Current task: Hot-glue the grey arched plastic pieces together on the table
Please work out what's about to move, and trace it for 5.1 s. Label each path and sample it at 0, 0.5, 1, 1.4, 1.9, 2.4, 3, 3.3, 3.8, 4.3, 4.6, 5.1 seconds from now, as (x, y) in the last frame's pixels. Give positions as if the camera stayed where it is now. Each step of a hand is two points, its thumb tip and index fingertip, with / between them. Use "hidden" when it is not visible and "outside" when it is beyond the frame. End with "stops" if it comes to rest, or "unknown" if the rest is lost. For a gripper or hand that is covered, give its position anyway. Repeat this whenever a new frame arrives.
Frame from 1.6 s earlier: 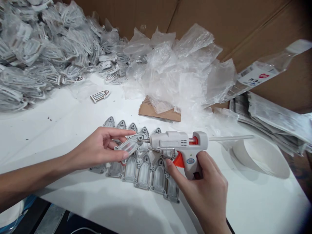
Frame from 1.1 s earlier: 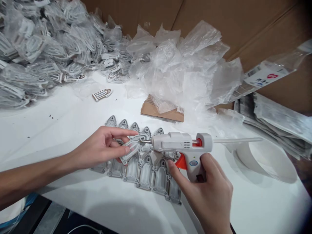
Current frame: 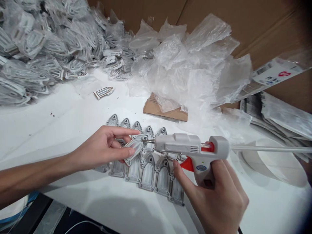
white hot glue gun with orange trigger: (192, 148) (192, 148) (192, 147) (184, 150) stops
grey arched plastic piece: (134, 147) (134, 145) (137, 144) (138, 142) stops
left hand: (134, 151)/(139, 133) (135, 148)/(137, 130) (136, 163)/(141, 130) (136, 161)/(141, 126) stops
right hand: (178, 158)/(205, 181) (179, 159)/(206, 180) (178, 161)/(201, 176) (174, 164)/(202, 183) (173, 165)/(193, 179) (174, 165)/(191, 180) (169, 163)/(190, 176) (170, 163)/(188, 172) (170, 164)/(193, 180) (171, 163)/(197, 183) stops

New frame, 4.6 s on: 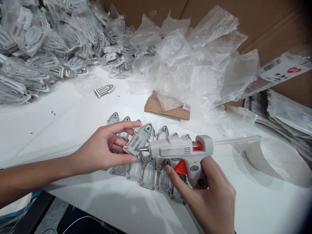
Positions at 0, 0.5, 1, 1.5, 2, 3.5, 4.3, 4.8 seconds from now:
left hand: (137, 158)/(141, 125) (137, 158)/(141, 125) (137, 157)/(142, 125) (137, 157)/(142, 124) (136, 157)/(142, 125) (130, 153)/(142, 126) stops

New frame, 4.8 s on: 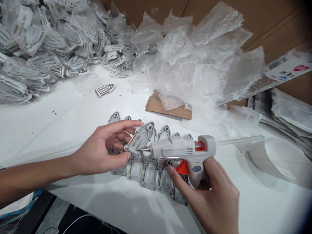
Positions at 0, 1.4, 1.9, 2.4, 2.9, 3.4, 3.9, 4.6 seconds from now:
white hot glue gun with orange trigger: (187, 150) (188, 150) (188, 151) (186, 150) (217, 145) (231, 177) (263, 197) (263, 192)
grey arched plastic piece: (140, 138) (139, 137) (139, 134) (137, 131) (123, 101) (90, 105) (86, 117) (93, 120)
left hand: (130, 153)/(143, 125) (128, 150)/(142, 124) (128, 147)/(141, 122) (130, 145)/(140, 119) (123, 115)/(121, 86) (90, 118)/(88, 95) (87, 131)/(85, 102) (93, 131)/(89, 104)
right hand: (175, 162)/(205, 186) (176, 163)/(203, 184) (176, 163)/(205, 186) (176, 163)/(203, 184) (201, 162)/(237, 183) (230, 197)/(252, 206) (249, 211)/(260, 220) (249, 207)/(253, 211)

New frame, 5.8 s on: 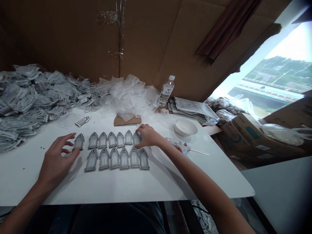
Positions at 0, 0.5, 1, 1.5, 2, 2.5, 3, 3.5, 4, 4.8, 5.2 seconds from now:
grey arched plastic piece: (137, 138) (126, 150) (124, 159) (124, 158) (124, 158) (123, 159) (123, 158) (123, 156) stops
left hand: (80, 145)/(78, 134) (121, 152)/(117, 141) (129, 159)/(122, 152) (124, 157)/(121, 152) (124, 157)/(121, 152) (125, 157)/(120, 153) (124, 157)/(122, 153) (119, 158)/(118, 150) (118, 156)/(122, 156) (116, 150)/(116, 156) (85, 135)/(87, 137)
right hand: (137, 148)/(135, 133) (125, 164)/(124, 136) (127, 173)/(121, 145) (127, 172)/(122, 145) (126, 171)/(121, 145) (126, 171)/(120, 145) (126, 170)/(120, 145) (126, 168)/(121, 144) (125, 164)/(121, 142) stops

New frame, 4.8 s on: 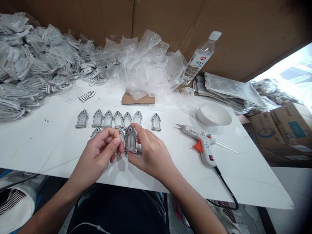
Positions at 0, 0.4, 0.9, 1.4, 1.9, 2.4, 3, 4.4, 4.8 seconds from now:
grey arched plastic piece: (131, 140) (131, 140) (137, 140) (137, 139) (135, 139) (162, 132) (167, 133) hidden hidden
grey arched plastic piece: (137, 118) (137, 118) (137, 118) (137, 118) (137, 118) (137, 118) (137, 120) (149, 137) (148, 139)
left hand: (120, 135)/(120, 143) (73, 114)/(77, 116) (133, 136)/(134, 136) (134, 135)/(136, 139) (123, 133)/(122, 139) (136, 117)/(136, 116) (142, 117)/(135, 113) (152, 139)/(144, 131) (149, 134)/(144, 130)
right hand: (132, 149)/(131, 125) (134, 150)/(131, 125) (136, 150)/(135, 124) (137, 150)/(134, 126) (136, 149)/(136, 124) (159, 142)/(165, 119) (163, 143)/(169, 122) (152, 132)/(152, 145) (153, 131)/(151, 144)

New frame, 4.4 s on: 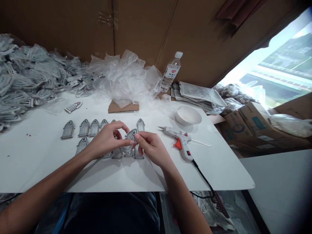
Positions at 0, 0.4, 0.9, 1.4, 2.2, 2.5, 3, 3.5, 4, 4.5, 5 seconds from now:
grey arched plastic piece: (130, 139) (130, 140) (133, 138) (132, 138) (135, 134) (136, 134) (141, 132) (160, 124) (150, 132) (138, 144) (132, 142)
grey arched plastic piece: (140, 125) (140, 125) (140, 125) (140, 125) (140, 125) (140, 125) (140, 125) (141, 126) (134, 131) (131, 139) (129, 139)
left hand: (135, 141)/(127, 134) (131, 136)/(128, 134) (130, 135)/(132, 137) (130, 134)/(130, 139) (126, 149)/(118, 158) (126, 139)/(121, 140) (125, 119)/(126, 104) (144, 134)/(142, 119) (136, 141)/(138, 119) (136, 150)/(137, 125) (133, 141)/(130, 131)
right hand: (134, 134)/(135, 147) (135, 133)/(135, 146) (135, 132)/(138, 145) (135, 132)/(140, 145) (140, 128)/(140, 138) (141, 128)/(140, 138) (147, 125)/(145, 137) (169, 121)/(161, 130) (153, 125)/(152, 133) (134, 133)/(134, 140) (132, 136)/(132, 139)

